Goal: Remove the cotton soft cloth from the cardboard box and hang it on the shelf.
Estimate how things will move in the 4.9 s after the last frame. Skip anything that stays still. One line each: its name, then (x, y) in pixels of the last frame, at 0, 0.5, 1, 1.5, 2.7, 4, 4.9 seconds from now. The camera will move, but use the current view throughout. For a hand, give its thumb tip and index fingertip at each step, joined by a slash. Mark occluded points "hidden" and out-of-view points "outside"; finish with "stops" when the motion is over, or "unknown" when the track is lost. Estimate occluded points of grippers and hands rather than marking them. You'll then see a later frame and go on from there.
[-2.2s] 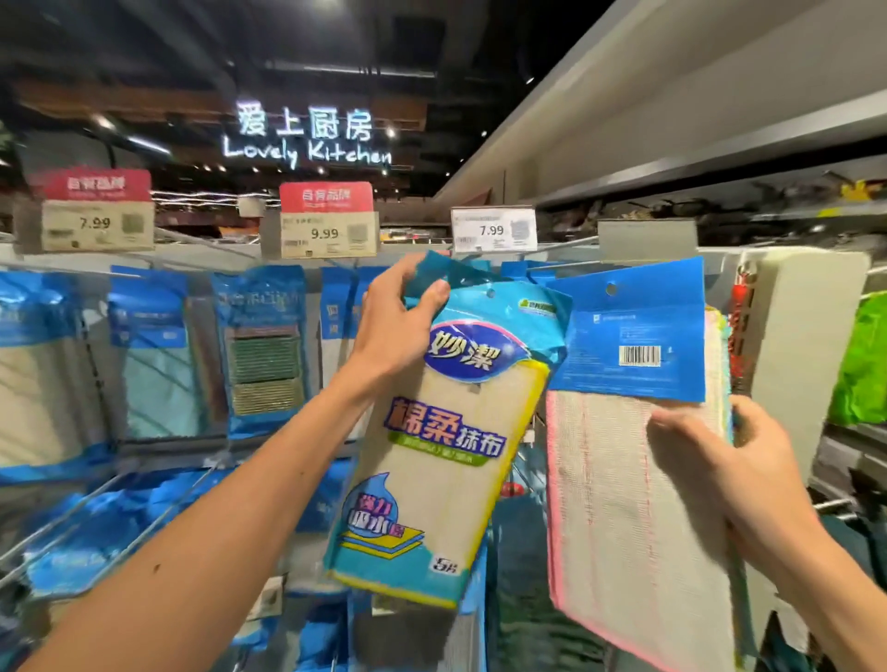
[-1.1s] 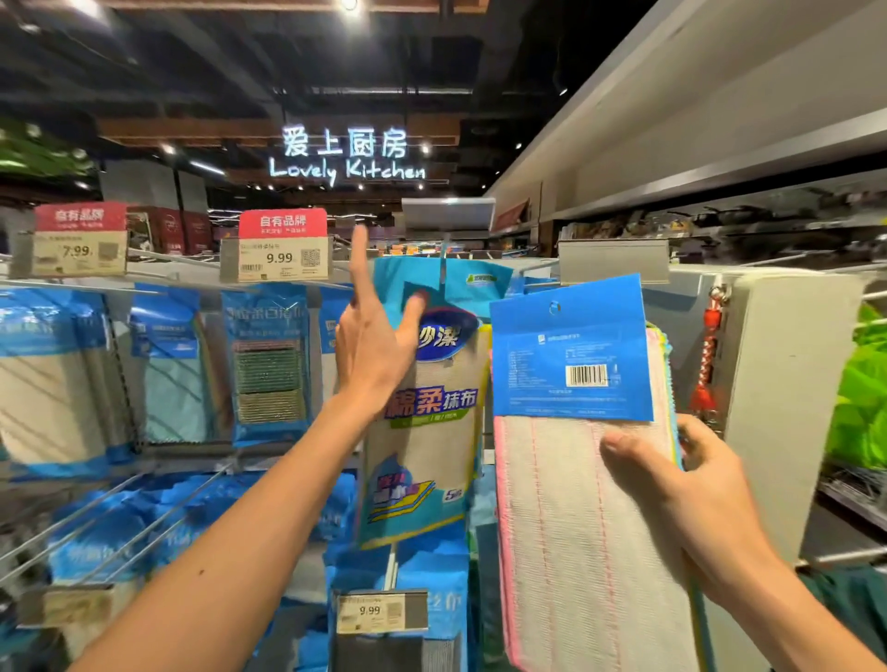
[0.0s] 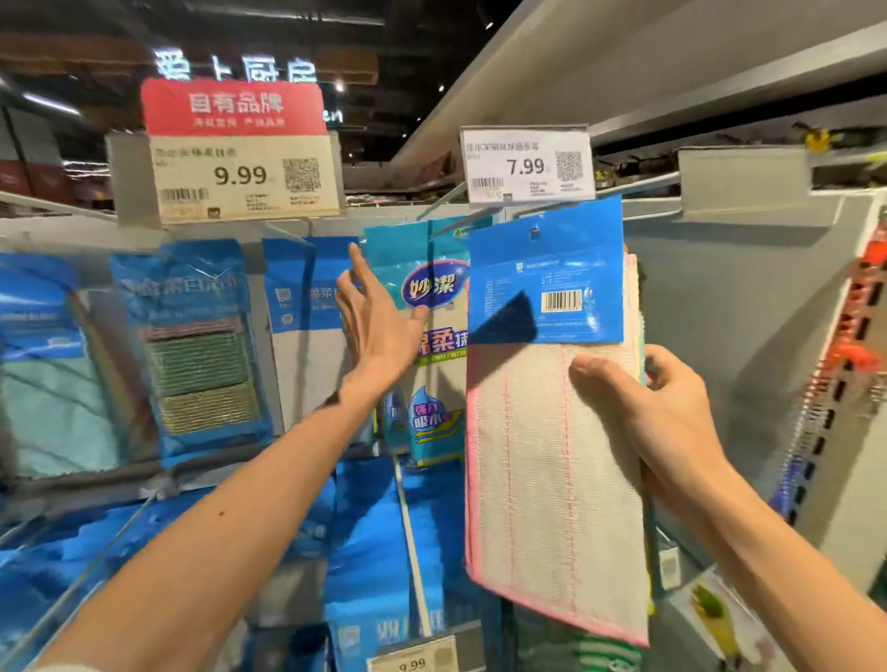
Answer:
multicolour cloth bundle with blue header: (554, 416) (458, 531) outside outside (360, 435) (379, 410) (332, 350)
left hand: (422, 309)/(360, 254) (541, 394)/(461, 321) (3, 564)/outside outside (185, 236)/(99, 51) (203, 214)/(116, 22) (288, 278)/(272, 263)
right hand: (569, 364)/(590, 357) (466, 517)/(542, 466) outside outside/(8, 487) (259, 239)/(284, 261) (290, 216)/(305, 240) (323, 284)/(360, 262)

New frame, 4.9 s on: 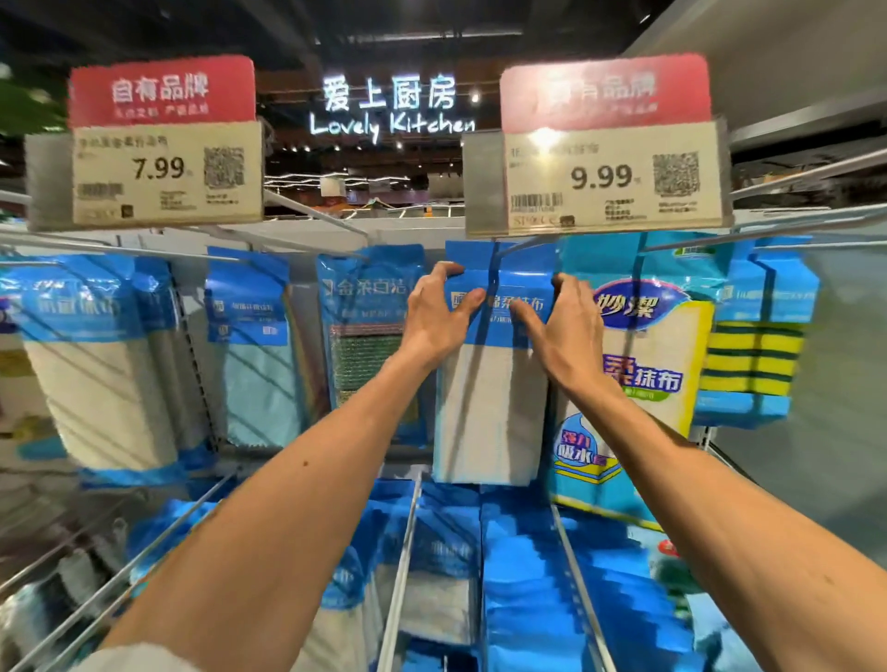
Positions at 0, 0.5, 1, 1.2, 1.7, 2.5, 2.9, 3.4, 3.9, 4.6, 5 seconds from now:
left hand: (479, 288)/(462, 271) (456, 314)/(450, 290) outside unknown
right hand: (517, 297)/(554, 276) (523, 342)/(546, 334) outside unknown

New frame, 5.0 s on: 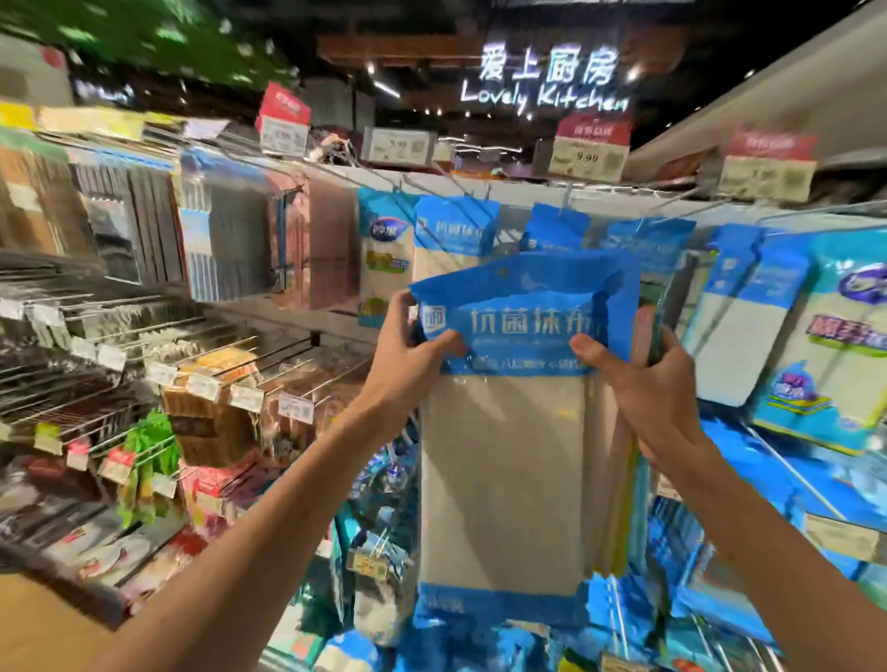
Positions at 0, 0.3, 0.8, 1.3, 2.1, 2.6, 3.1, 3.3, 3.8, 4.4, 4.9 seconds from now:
blue antibacterial white cloth pack: (506, 443) (519, 417) (432, 392) (423, 326) (383, 274) (400, 283) (410, 287) (427, 282) (442, 279) stops
multicolour cloth bundle with blue header: (617, 423) (621, 393) (624, 354) (553, 340) (510, 328) (508, 324) (505, 329) (510, 331) (519, 331) (547, 368) (676, 411)
left hand: (464, 341)/(446, 303) (490, 262)/(490, 264) (476, 275)/(476, 277) (431, 200)/(415, 187) (369, 154)/(362, 112) (385, 164)/(378, 142) (392, 194)/(367, 183) (410, 241)/(386, 226) (439, 230)/(417, 230) (540, 284)/(523, 263) (751, 277)/(733, 314)
right hand: (572, 332)/(600, 337) (590, 320)/(616, 305) (649, 268)/(665, 264) (575, 264)/(584, 259) (517, 272)/(533, 267) (514, 275)/(524, 267) (515, 278)/(523, 271) (522, 274)/(529, 270) (534, 271)/(540, 268) (567, 303)/(581, 294) (757, 286)/(716, 301)

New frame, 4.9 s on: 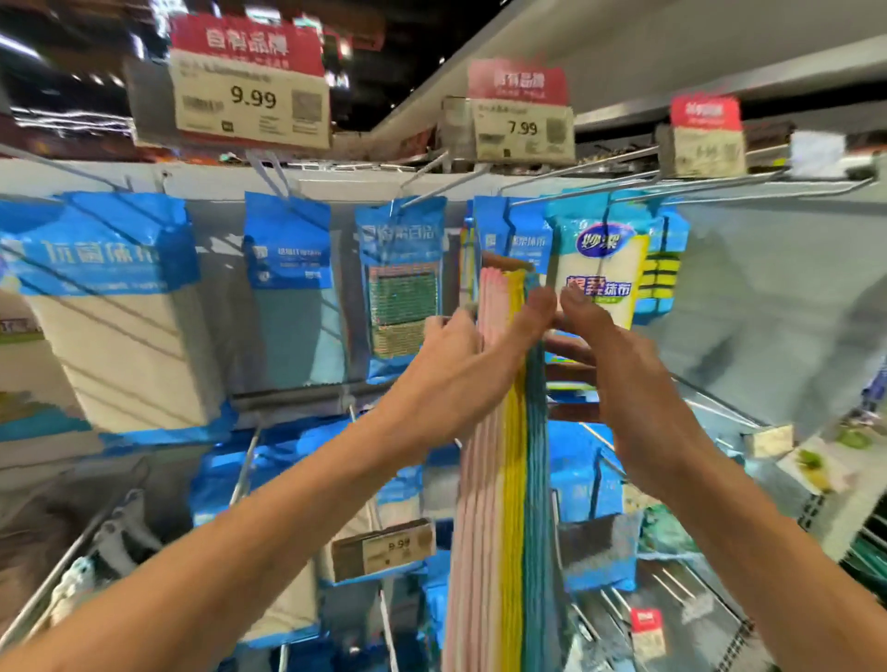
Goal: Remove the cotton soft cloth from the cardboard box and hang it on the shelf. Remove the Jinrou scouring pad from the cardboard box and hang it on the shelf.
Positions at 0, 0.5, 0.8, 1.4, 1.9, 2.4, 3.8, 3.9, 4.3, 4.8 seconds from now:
multicolour cloth bundle with blue header: (506, 471) (615, 397) (639, 390) (643, 332) (630, 346) (544, 318) hidden hidden hidden hidden
left hand: (564, 285)/(533, 322) (635, 289)/(620, 277) (683, 274)/(634, 238) (702, 201)/(693, 93) (676, 208)/(653, 99) (557, 227)/(518, 207) unknown
right hand: (573, 296)/(519, 320) (682, 246)/(686, 254) (718, 252)/(701, 271) (730, 205)/(685, 209) (692, 206)/(671, 217) (593, 238)/(605, 235) unknown

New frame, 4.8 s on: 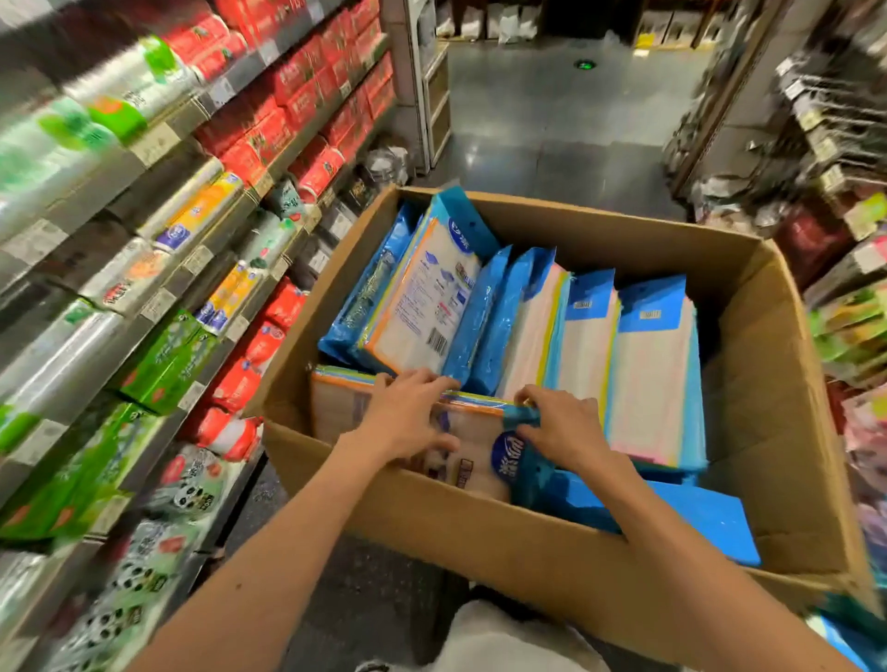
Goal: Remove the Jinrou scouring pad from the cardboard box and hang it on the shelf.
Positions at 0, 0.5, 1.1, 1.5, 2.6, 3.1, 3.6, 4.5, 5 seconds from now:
teal Miaojie cotton cloth pack: (423, 436) (430, 411) (335, 257) (328, 276) (376, 522) hidden hidden hidden hidden
teal Miaojie cotton cloth pack: (427, 291) (427, 291) (436, 298) (462, 290) (676, 573) hidden hidden hidden hidden
left hand: (464, 442)/(459, 380) (473, 398)/(447, 386) (302, 261)/(295, 286) (290, 272)/(291, 281) (533, 639)/(599, 566) unknown
right hand: (515, 423)/(518, 395) (546, 329)/(543, 360) (386, 226)/(438, 248) (432, 275)/(459, 264) (640, 542)/(606, 568) unknown

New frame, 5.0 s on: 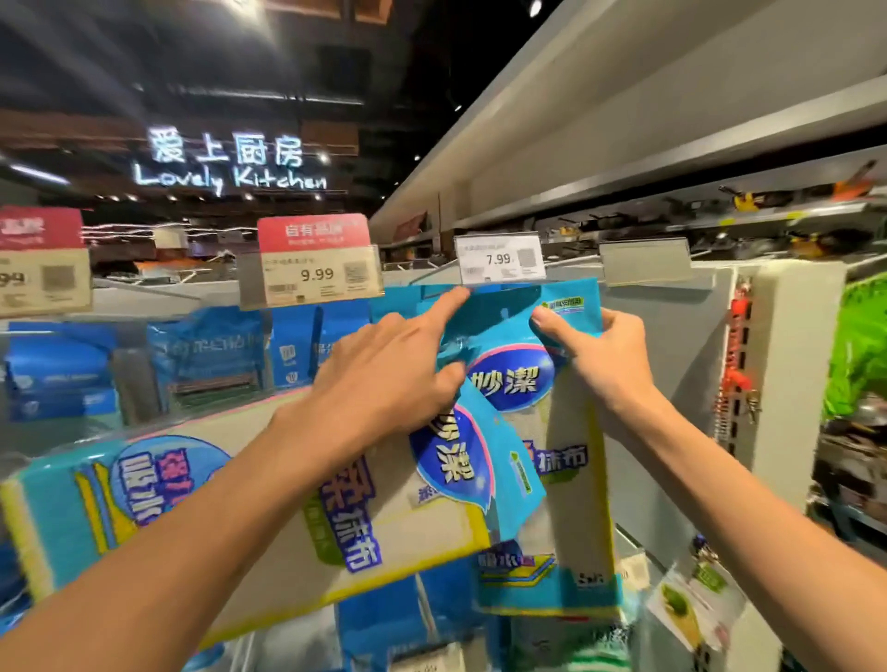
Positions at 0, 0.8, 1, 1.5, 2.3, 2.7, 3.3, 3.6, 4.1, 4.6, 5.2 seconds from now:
teal Miaojie cotton cloth pack: (291, 513) (372, 497) (383, 500) (430, 493) (565, 461) (532, 430) (524, 429) (474, 405) (455, 391) (451, 414) hidden
teal Miaojie cotton cloth pack: (554, 450) (526, 402) (525, 392) (499, 380) (473, 439) (455, 482) hidden hidden hidden hidden hidden
left hand: (467, 346)/(472, 261) (456, 312)/(471, 201) (459, 316)/(472, 205) (466, 313)/(477, 205) (463, 296)/(459, 214) (474, 259)/(456, 210) (454, 354)/(403, 282) (428, 352)/(406, 321) (413, 355)/(400, 322) (243, 659)/(225, 624) unknown
right hand: (535, 316)/(537, 314) (498, 277)/(502, 282) (507, 280)/(508, 286) (484, 300)/(491, 304) (525, 309)/(522, 324) (522, 273)/(511, 293) (520, 345)/(564, 308) (487, 357)/(503, 331) (467, 361)/(482, 329) outside/(364, 630) unknown

